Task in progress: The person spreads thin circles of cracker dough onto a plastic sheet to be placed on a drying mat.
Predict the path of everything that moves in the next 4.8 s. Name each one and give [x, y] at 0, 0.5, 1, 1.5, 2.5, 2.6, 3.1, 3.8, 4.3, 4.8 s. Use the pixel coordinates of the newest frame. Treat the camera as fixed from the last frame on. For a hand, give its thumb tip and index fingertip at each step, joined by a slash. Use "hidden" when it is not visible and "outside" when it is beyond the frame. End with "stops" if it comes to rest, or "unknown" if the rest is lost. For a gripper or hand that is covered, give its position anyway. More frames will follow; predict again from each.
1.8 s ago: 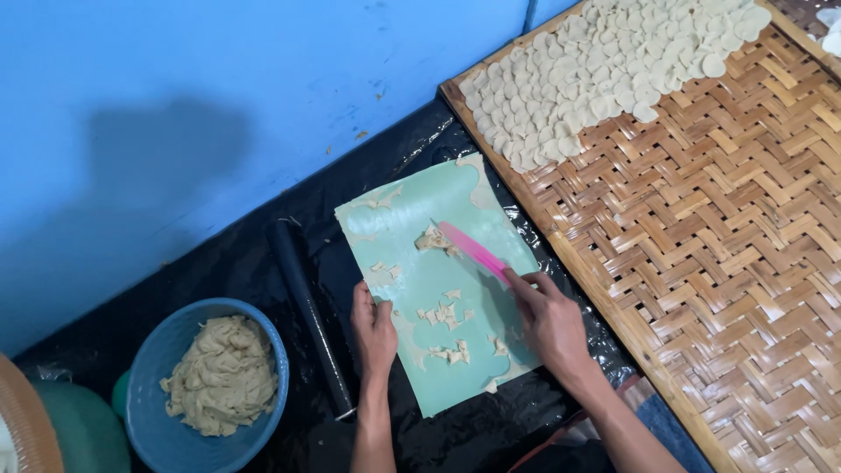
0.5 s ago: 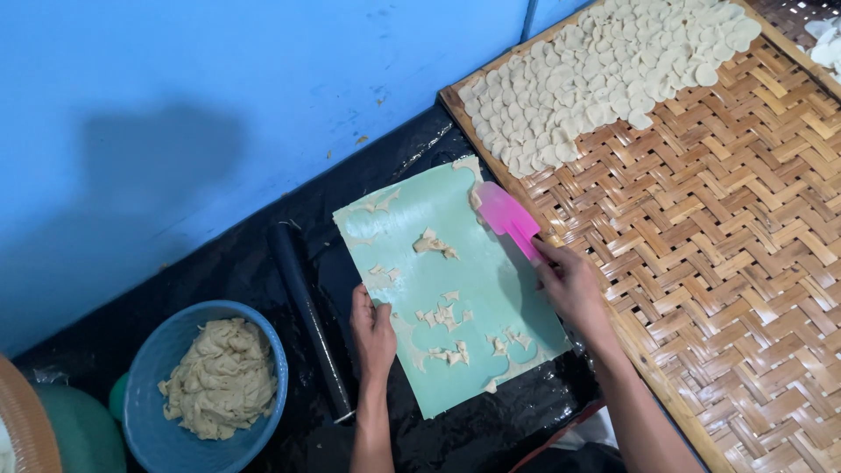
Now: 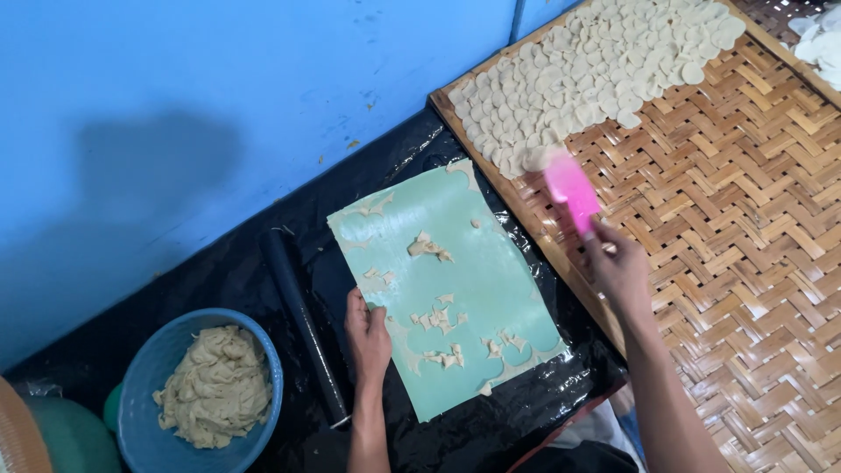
pink plastic spatula: [574, 192] [601, 172] [548, 234] [516, 289] [515, 317] [507, 325] [421, 356] [483, 246] [472, 208] [509, 264]
green plastic sheet: [443, 289] [443, 289] [436, 281] [404, 286] [400, 269] [400, 269] [400, 262] [416, 274] [415, 279] [420, 280]
thin dough circle: [540, 158] [556, 152] hidden hidden hidden hidden hidden hidden hidden hidden
leftover dough scraps: [438, 319] [438, 319] [438, 319] [438, 319] [438, 319] [438, 319] [389, 352] [382, 323] stops
left hand: [380, 306]/[377, 288] [380, 308]/[377, 288] [371, 302]/[368, 280] [327, 295]/[302, 270] [392, 379]/[344, 375] [387, 384]/[349, 379] [376, 397]/[358, 377] [392, 391]/[380, 375] [389, 397]/[369, 375] [387, 396]/[371, 376]
right hand: [582, 236]/[585, 219] [610, 212]/[616, 194] [578, 281]/[581, 257] [549, 333]/[547, 308] [555, 364]/[547, 335] [549, 375]/[541, 344] [461, 398]/[450, 369] [516, 298]/[512, 269] [501, 240]/[501, 228] [550, 301]/[544, 279]

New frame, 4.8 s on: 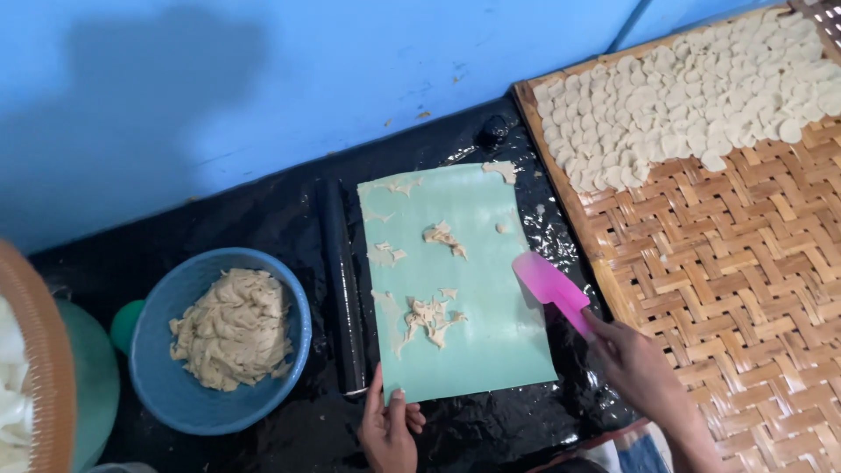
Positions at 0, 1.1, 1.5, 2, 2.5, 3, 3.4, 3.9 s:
pink plastic spatula: [553, 289] [513, 201] [480, 238] [552, 285] [536, 293] [475, 240] [477, 179] [466, 161]
left hand: [396, 389]/[382, 364] [400, 390]/[380, 366] [396, 393]/[378, 368] [391, 394]/[375, 370] [393, 393]/[377, 368] [400, 386]/[382, 362] [407, 378]/[390, 355] [407, 374]/[393, 349]
right hand: [589, 337]/[586, 313] [535, 241]/[535, 224] [532, 282]/[516, 254] [600, 331]/[591, 304] [572, 350]/[569, 318] [524, 276]/[511, 251] [514, 211]/[513, 196] [508, 191]/[502, 172]

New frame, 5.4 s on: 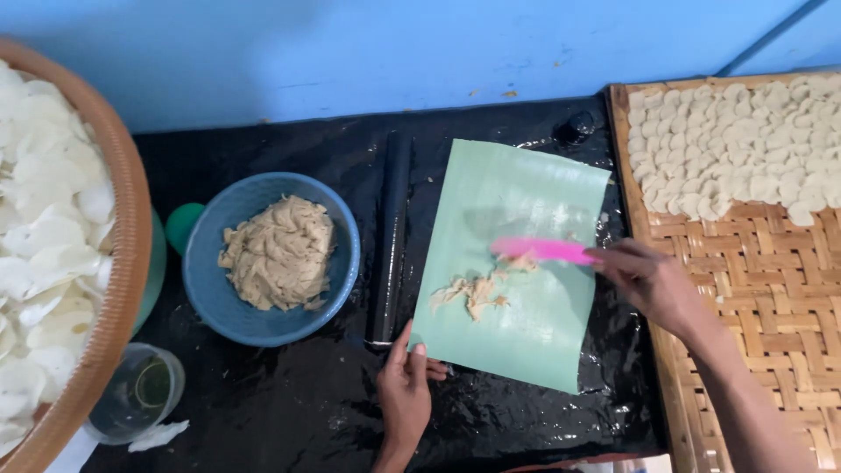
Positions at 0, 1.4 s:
pink plastic spatula: [544, 251] [525, 295]
leftover dough scraps: [484, 286] [493, 302]
right hand: [602, 273]/[584, 251] [573, 323]/[560, 307]

